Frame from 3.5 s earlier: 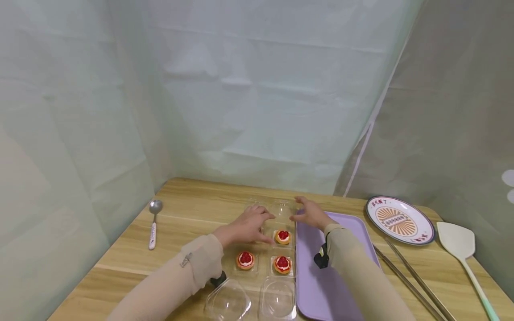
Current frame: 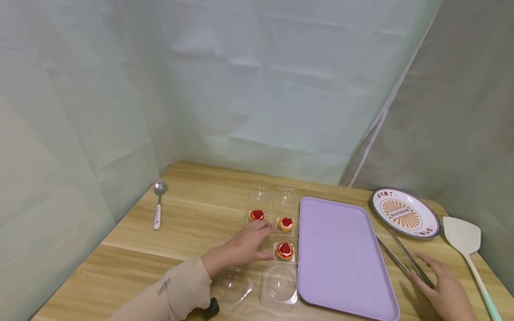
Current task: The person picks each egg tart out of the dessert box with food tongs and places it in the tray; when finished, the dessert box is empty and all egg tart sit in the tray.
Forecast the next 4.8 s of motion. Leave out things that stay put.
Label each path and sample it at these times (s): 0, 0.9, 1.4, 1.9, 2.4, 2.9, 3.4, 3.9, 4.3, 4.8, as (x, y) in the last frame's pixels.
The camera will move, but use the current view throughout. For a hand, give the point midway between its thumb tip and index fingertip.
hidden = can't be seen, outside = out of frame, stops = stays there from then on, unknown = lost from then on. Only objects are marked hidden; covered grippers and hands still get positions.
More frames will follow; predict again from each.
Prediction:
metal food tongs: (415, 271) (419, 273) (418, 273) (419, 265) (414, 249) (376, 237) (344, 242) (326, 251) (319, 254) (317, 252)
right hand: (406, 264) (406, 271) (408, 272) (416, 266) (412, 257) (390, 250) (358, 249) (335, 253) (323, 256) (319, 255)

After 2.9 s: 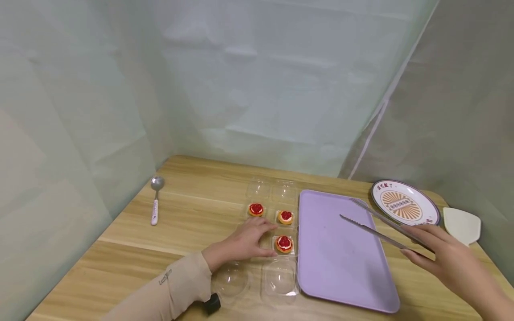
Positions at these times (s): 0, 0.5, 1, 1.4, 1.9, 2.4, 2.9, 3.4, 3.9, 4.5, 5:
metal food tongs: (396, 235) (365, 237) (342, 245) (330, 248) (327, 247) (325, 245) (324, 245) (331, 243) (346, 243) (363, 249) (374, 257)
egg tart with red berries: (284, 244) (284, 244) (284, 244) (284, 244) (284, 244) (283, 244) (282, 243) (287, 238) (299, 232) (316, 234) (328, 239)
right hand: (391, 243) (359, 242) (335, 247) (324, 249) (319, 248) (318, 248) (317, 247) (323, 245) (338, 246) (354, 253) (366, 262)

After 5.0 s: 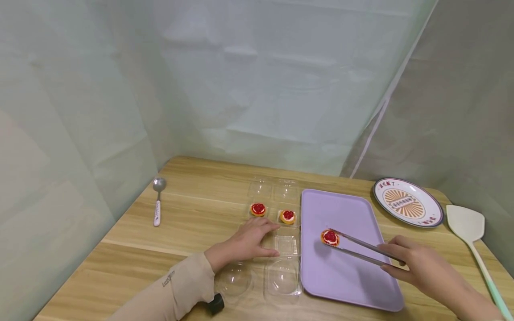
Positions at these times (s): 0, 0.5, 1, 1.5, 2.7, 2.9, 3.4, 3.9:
metal food tongs: (377, 256) (383, 264) (383, 268) (386, 266) (355, 237) (345, 234) (319, 238) (298, 240)
egg tart with red berries: (330, 238) (336, 245) (336, 249) stops
right hand: (369, 261) (378, 270) (378, 273) (384, 275) (348, 239) (338, 236) (311, 240) (289, 243)

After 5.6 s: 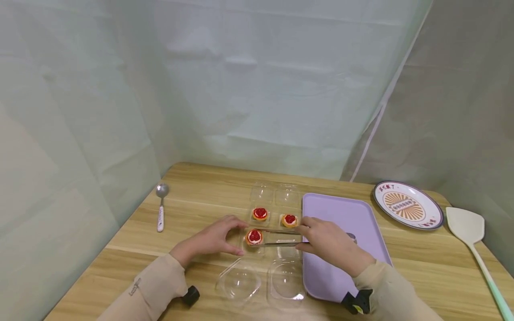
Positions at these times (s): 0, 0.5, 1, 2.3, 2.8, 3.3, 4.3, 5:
metal food tongs: (300, 238) (303, 236) (317, 236) (352, 248) (358, 253) (366, 261) (367, 271) (368, 263)
egg tart with red berries: (255, 237) (255, 231) (266, 223) (300, 228) (306, 232) (315, 239) (317, 251) (318, 251)
right hand: (288, 242) (291, 240) (306, 238) (341, 252) (349, 258) (357, 267) (359, 276) (361, 267)

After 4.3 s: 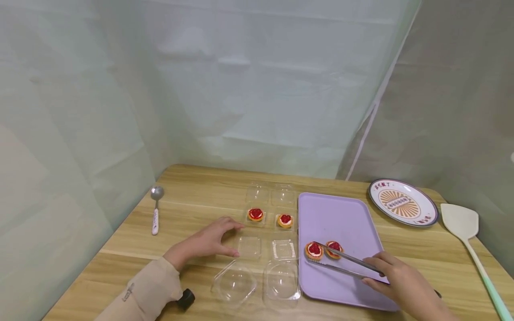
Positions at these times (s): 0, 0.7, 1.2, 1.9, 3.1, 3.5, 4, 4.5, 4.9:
metal food tongs: (362, 269) (363, 262) (353, 240) (338, 225) (328, 220) (327, 221) (331, 221) (339, 220) (349, 223)
yellow egg tart with red berries: (284, 220) (284, 220) (284, 220) (284, 220) (285, 219) (285, 219) (286, 214) (293, 210) (302, 211)
left hand: (233, 243) (235, 235) (252, 221) (271, 215) unknown
right hand: (355, 274) (357, 266) (346, 245) (329, 227) (317, 224) (317, 224) (320, 223) (329, 223) (339, 226)

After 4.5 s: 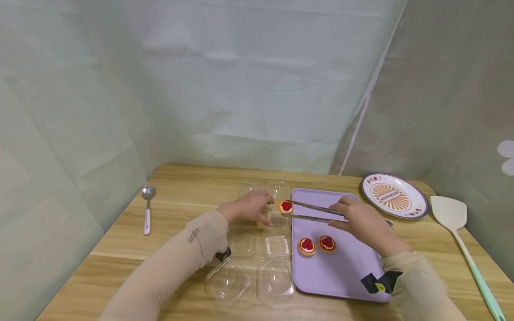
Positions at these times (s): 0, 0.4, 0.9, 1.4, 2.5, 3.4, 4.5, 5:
metal food tongs: (332, 216) (341, 219) (353, 223) (361, 229) (367, 237) (361, 234) (324, 214) (307, 214)
yellow egg tart with red berries: (286, 207) (295, 207) (306, 211) (314, 216) (322, 223) stops
left hand: (264, 215) (264, 214) (264, 215) (264, 215) (264, 215) (259, 207) (237, 208) (235, 210)
right hand: (322, 219) (332, 222) (344, 227) (351, 232) (358, 240) (354, 237) (315, 218) (299, 216)

